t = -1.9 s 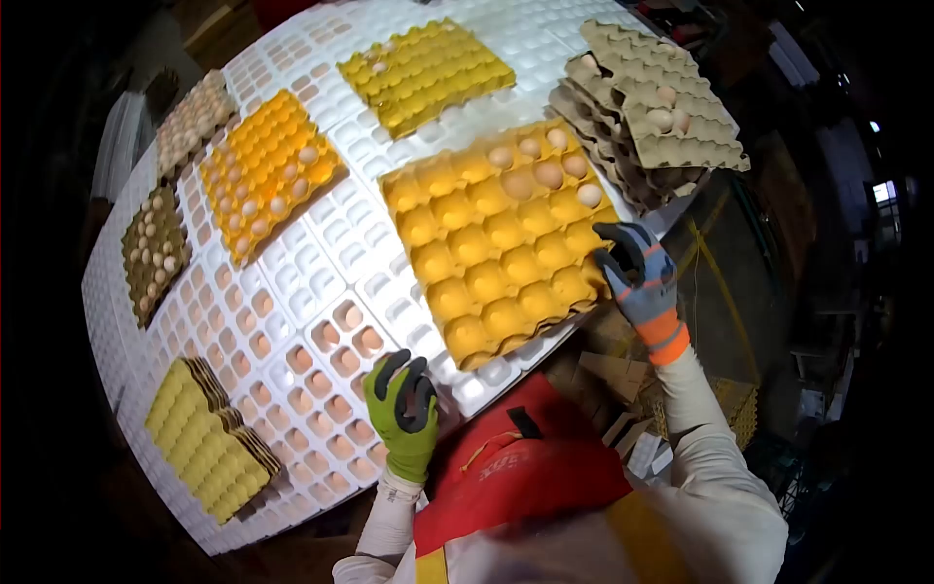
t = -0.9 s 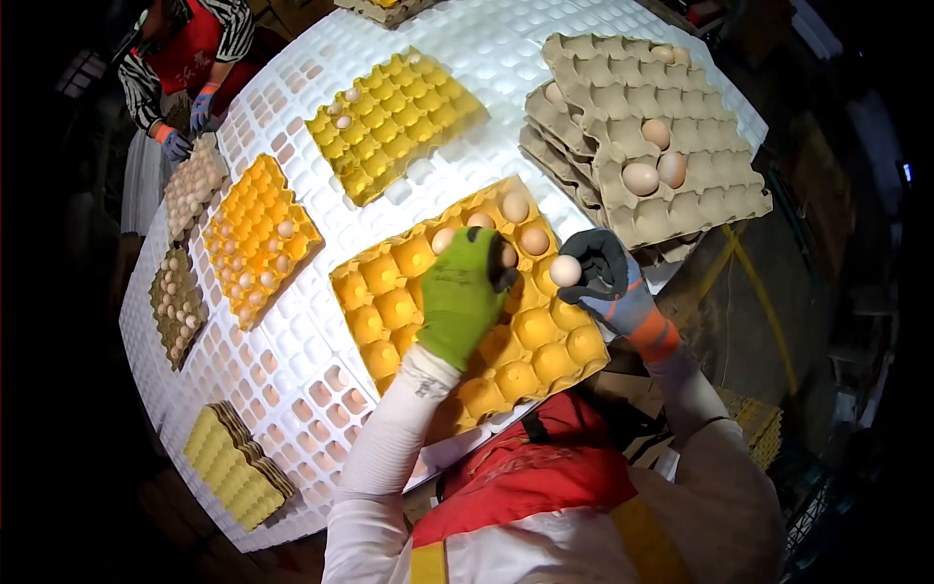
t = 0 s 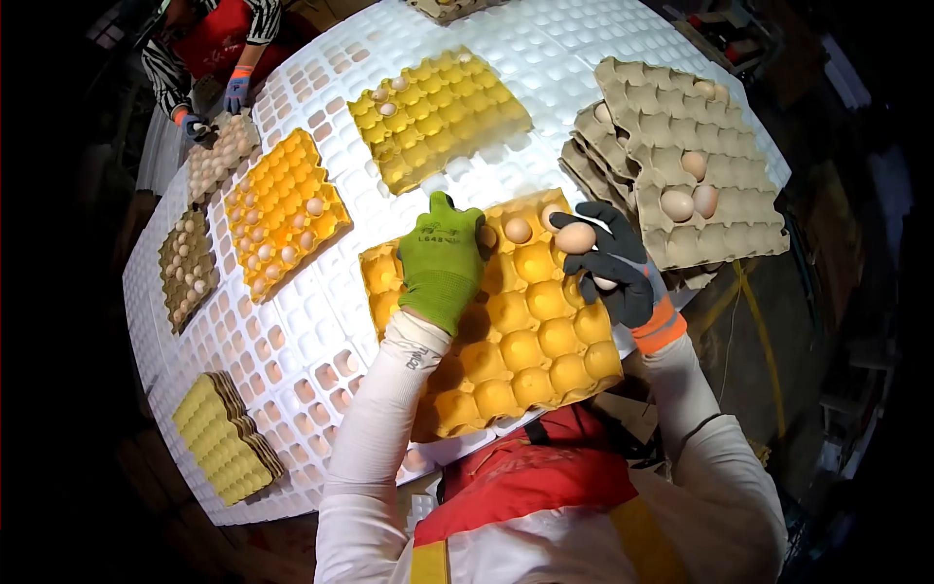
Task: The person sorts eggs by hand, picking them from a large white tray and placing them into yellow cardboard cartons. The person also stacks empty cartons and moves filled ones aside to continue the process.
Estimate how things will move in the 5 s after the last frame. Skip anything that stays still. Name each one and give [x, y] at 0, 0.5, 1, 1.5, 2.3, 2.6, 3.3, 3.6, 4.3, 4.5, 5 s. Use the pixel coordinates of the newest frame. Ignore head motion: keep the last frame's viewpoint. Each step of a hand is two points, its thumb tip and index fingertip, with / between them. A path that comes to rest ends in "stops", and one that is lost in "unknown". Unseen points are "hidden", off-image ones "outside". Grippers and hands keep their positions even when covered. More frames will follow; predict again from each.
yellow cardboard egg carton: [496, 314] [496, 314] [496, 314] [496, 314] [496, 314] [496, 314] [490, 312] [480, 320] [185, 447] [192, 472] [193, 473]
single pale egg: [553, 216] [553, 216] [553, 216] [553, 216] [553, 216] [553, 216] [569, 219] [514, 251] [286, 232] [277, 229] hidden
handful of brown eggs: [470, 237] [475, 239] [453, 259] [284, 371] [266, 377] [263, 312] hidden hidden hidden hidden hidden
handful of brown and pale eggs: [584, 251] [531, 228] [564, 279] [317, 370] hidden hidden hidden hidden hidden hidden hidden
left hand: [479, 245]/[476, 234] [476, 252]/[467, 231] [465, 287]/[451, 237] [287, 382]/[274, 369] [264, 394]/[261, 378] [264, 327]/[247, 307] [425, 400]/[389, 362] [412, 395]/[388, 365] [230, 514]/[221, 510] [241, 527]/[230, 528] [244, 521]/[228, 525]
right hand: [581, 259]/[578, 212] [536, 239]/[534, 218] [567, 289]/[548, 259] [316, 380]/[315, 361] [283, 330]/[273, 316] [272, 400]/[257, 387] [563, 240]/[574, 192] [521, 286]/[520, 216] [283, 242]/[277, 224] [277, 236]/[269, 221] [263, 230]/[252, 210]

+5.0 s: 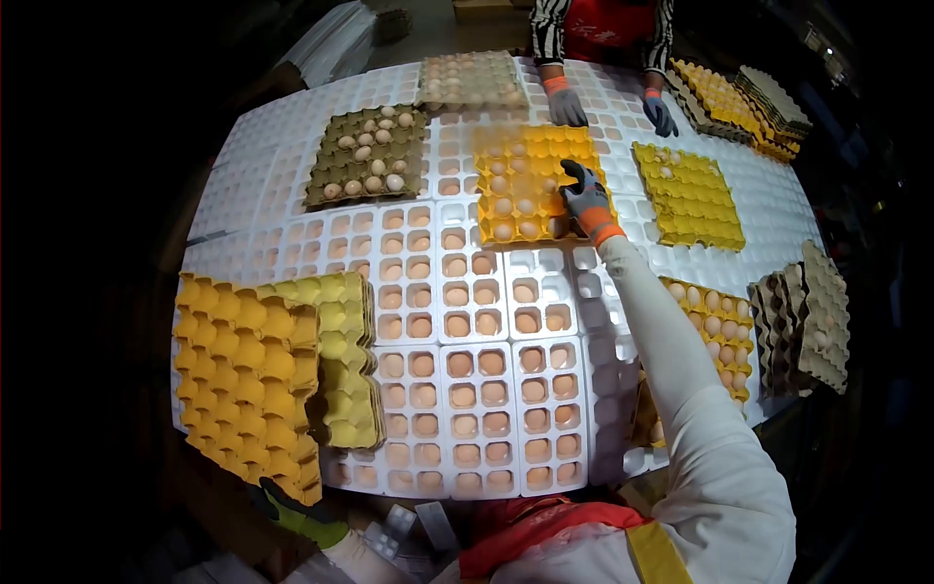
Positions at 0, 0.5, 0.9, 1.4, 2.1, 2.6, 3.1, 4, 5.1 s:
yellow cardboard egg carton: [245, 380] [262, 378] [296, 358] [304, 354] [299, 363] stops
yellow carton of eggs: [700, 350] [700, 350] [700, 350] [700, 350] [694, 365] [694, 363] [555, 400] [483, 427] [490, 419]
handful of brown eggs: hidden hidden hidden hidden [706, 430] [706, 430] [706, 430] [706, 430] [467, 460]
handful of pale eggs: hidden hidden hidden hidden [738, 418] [738, 418] [738, 418] [738, 418] [532, 452]
left hand: [297, 479]/[262, 473] [274, 457]/[260, 450] [322, 445]/[311, 441] [304, 319]/[280, 293] [661, 382]/[640, 357] [676, 368]/[650, 358] [489, 433]/[478, 413] [432, 470]/[418, 453] [508, 513]/[510, 491]
right hand: [559, 189]/[560, 164] [355, 397]/[344, 362] [383, 413]/[381, 373] [647, 451]/[646, 433] [739, 368]/[744, 355] [747, 359]/[740, 358] [633, 404]/[642, 381] [585, 454]/[585, 431] [542, 499]/[548, 471]

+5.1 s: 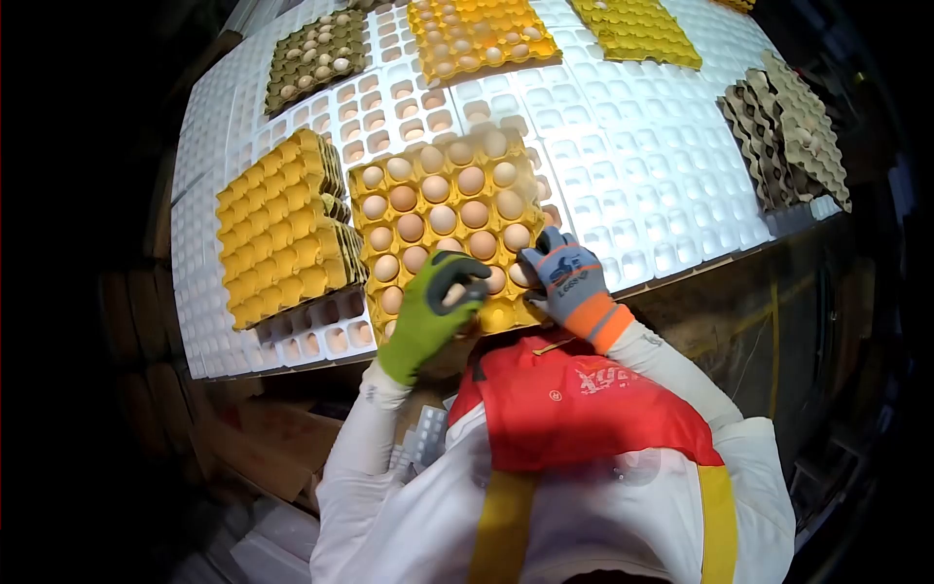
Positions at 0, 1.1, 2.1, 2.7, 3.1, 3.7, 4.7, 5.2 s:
handful of brown eggs: [455, 292] hidden [517, 224] [571, 247] [564, 221] hidden hidden hidden
handful of pale eggs: [522, 273] hidden [659, 298] [612, 269] hidden hidden hidden hidden
left hand: [483, 294]/[481, 271] [471, 241]/[465, 209] [553, 243]/[555, 211] [599, 235]/[607, 224] [607, 183]/[614, 164] [589, 197]/[594, 176] [592, 164]/[590, 134] [602, 147]/[604, 114]
right hand: [531, 297]/[528, 259] [492, 226]/[497, 186] [692, 292]/[681, 278] [633, 282]/[622, 256] [624, 235]/[622, 215] [625, 203]/[621, 187] [626, 159]/[649, 133] [618, 159]/[643, 130]

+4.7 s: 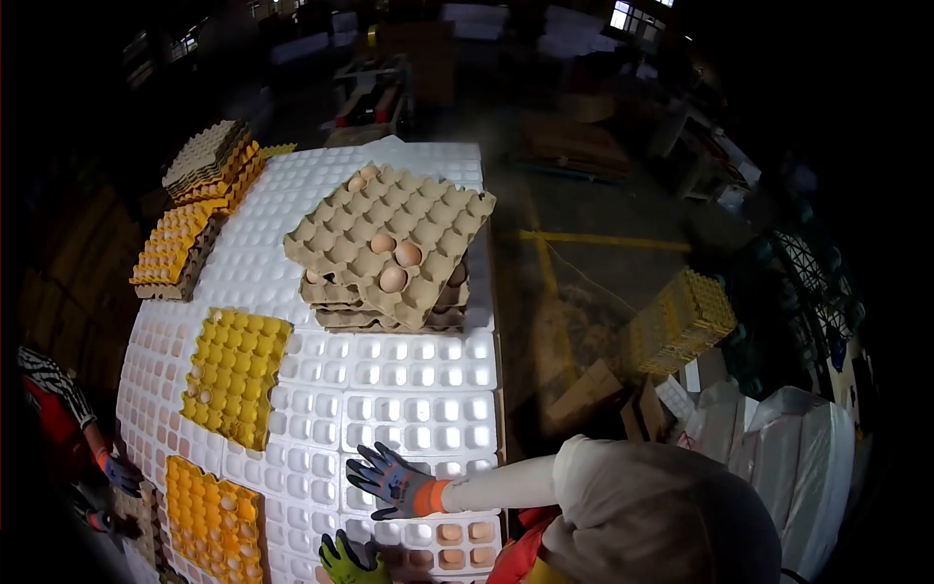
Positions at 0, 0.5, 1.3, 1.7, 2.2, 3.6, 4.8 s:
left hand: [376, 549]/[344, 535] [367, 565]/[333, 552] outside outside outside [173, 571]/[166, 554] [168, 549]/[161, 547]
right hand: [375, 518]/[351, 475] [373, 517]/[346, 475] [260, 512]/[238, 493] [247, 503]/[233, 483] [240, 502]/[232, 485] [240, 497]/[230, 492] [240, 497]/[230, 493]

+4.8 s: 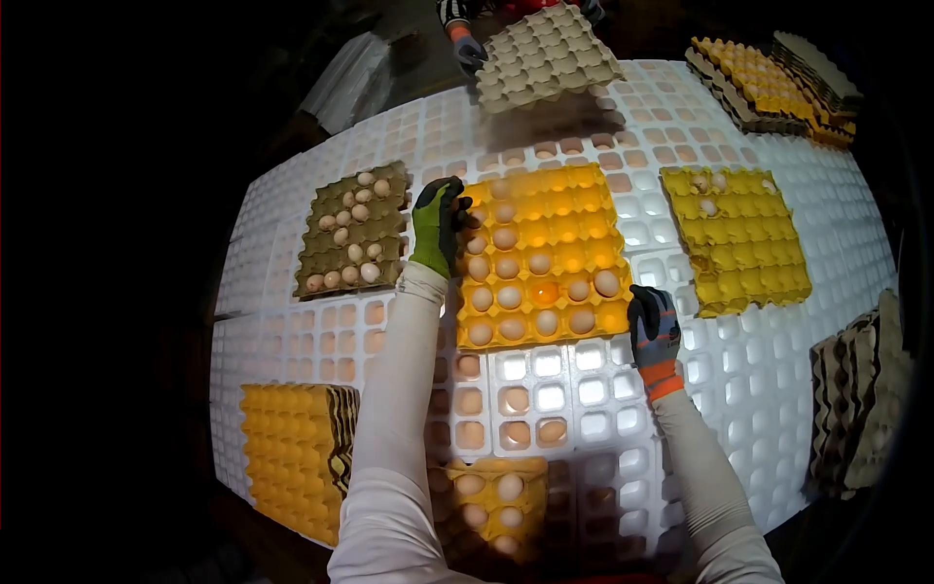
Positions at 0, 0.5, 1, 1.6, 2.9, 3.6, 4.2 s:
handful of brown eggs: [464, 209] [499, 175] [516, 213] [452, 219] [457, 224] [399, 297] [403, 321]
handful of brown and pale eggs: hidden hidden hidden hidden [505, 239] [500, 248] [536, 333]
left hand: [466, 190]/[457, 177] [511, 185]/[511, 175] [500, 191]/[528, 197] [431, 220]/[453, 191] [457, 221]/[466, 204] [388, 293]/[390, 260] [379, 313]/[405, 287]
right hand: [636, 306]/[636, 291] [639, 306]/[638, 289] [638, 306]/[638, 290] [638, 306]/[639, 289] [635, 306]/[638, 290] [500, 251]/[505, 226] [532, 360]/[520, 334]

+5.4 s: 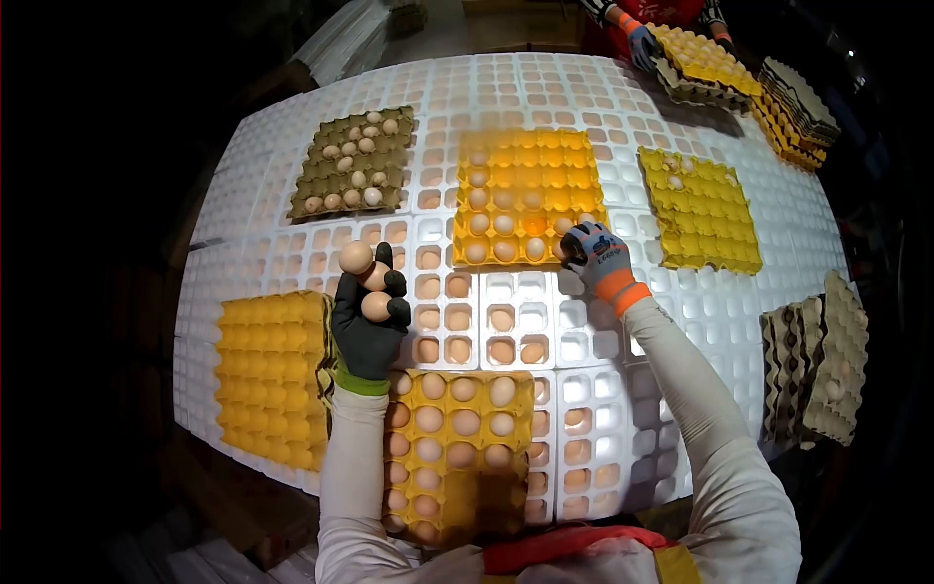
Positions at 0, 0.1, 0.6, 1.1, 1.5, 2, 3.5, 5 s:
handful of brown eggs: [369, 279] [373, 291] [424, 390] [407, 417] [406, 426] [536, 470] hidden hidden
handful of brown and pale eggs: [566, 248] [569, 245] [572, 301] [489, 138] [470, 138] [645, 357] hidden hidden
pair of pale eggs: hidden hidden hidden hidden hidden hidden [504, 448] [555, 420]
left hand: [339, 278]/[365, 248] [341, 290]/[368, 260] [387, 385]/[418, 356] [419, 422]/[411, 393] [388, 423]/[395, 400] [516, 469]/[532, 437] [608, 416]/[609, 390] [451, 481]/[454, 468]
right hand: [568, 258]/[570, 245] [570, 256]/[570, 243] [573, 301]/[564, 258] [495, 158]/[480, 149] [483, 144]/[477, 129] [652, 338]/[622, 332] [624, 357]/[618, 339] [554, 423]/[545, 396]

